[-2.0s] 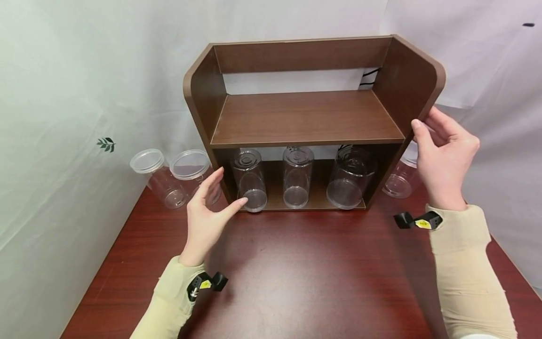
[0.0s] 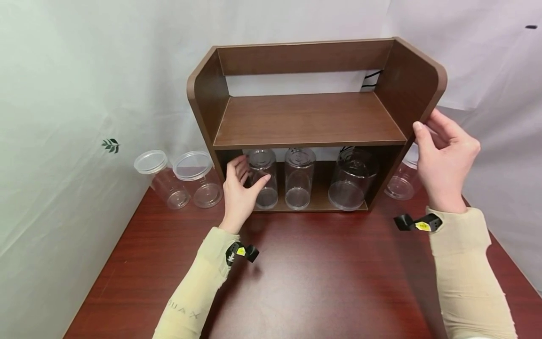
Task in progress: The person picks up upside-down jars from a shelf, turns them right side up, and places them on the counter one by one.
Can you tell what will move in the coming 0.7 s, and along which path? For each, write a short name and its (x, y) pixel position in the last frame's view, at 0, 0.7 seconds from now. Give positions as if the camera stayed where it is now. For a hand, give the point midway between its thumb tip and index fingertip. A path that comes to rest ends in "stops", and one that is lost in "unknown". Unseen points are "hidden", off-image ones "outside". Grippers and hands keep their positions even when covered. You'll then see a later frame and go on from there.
tall clear plastic jar with lid: (264, 179) (260, 194)
left hand: (252, 165) (242, 185)

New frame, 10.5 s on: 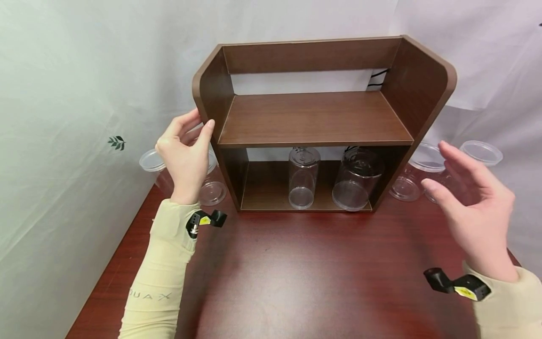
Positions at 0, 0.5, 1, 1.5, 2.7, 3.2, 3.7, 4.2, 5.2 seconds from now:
tall clear plastic jar with lid: (302, 178) (302, 178) (302, 178) (302, 178) (302, 178) (302, 178) (304, 181) (304, 192) (311, 205)
right hand: (437, 169) (393, 185) (363, 197) (330, 205) (309, 164) (305, 164) (307, 167) (308, 179) (316, 196)

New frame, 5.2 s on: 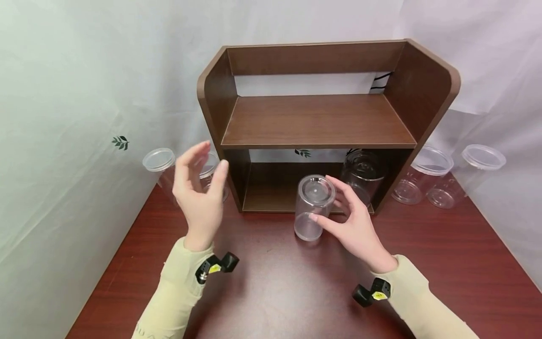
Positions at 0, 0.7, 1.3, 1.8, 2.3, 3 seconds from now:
tall clear plastic jar with lid: (313, 207) (314, 209) (313, 208) (307, 204) (288, 206) (270, 204)
left hand: (210, 153) (283, 223) (290, 232) (272, 220) (251, 211) (233, 207)
right hand: (318, 198) (325, 202) (333, 200) (343, 194) (375, 176) (432, 147)

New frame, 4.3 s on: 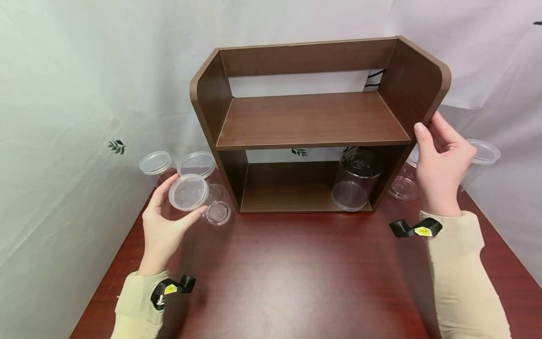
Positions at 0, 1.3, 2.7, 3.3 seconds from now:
tall clear plastic jar with lid: (202, 201) (186, 203) stops
left hand: (183, 194) (164, 190) (194, 189) (239, 203)

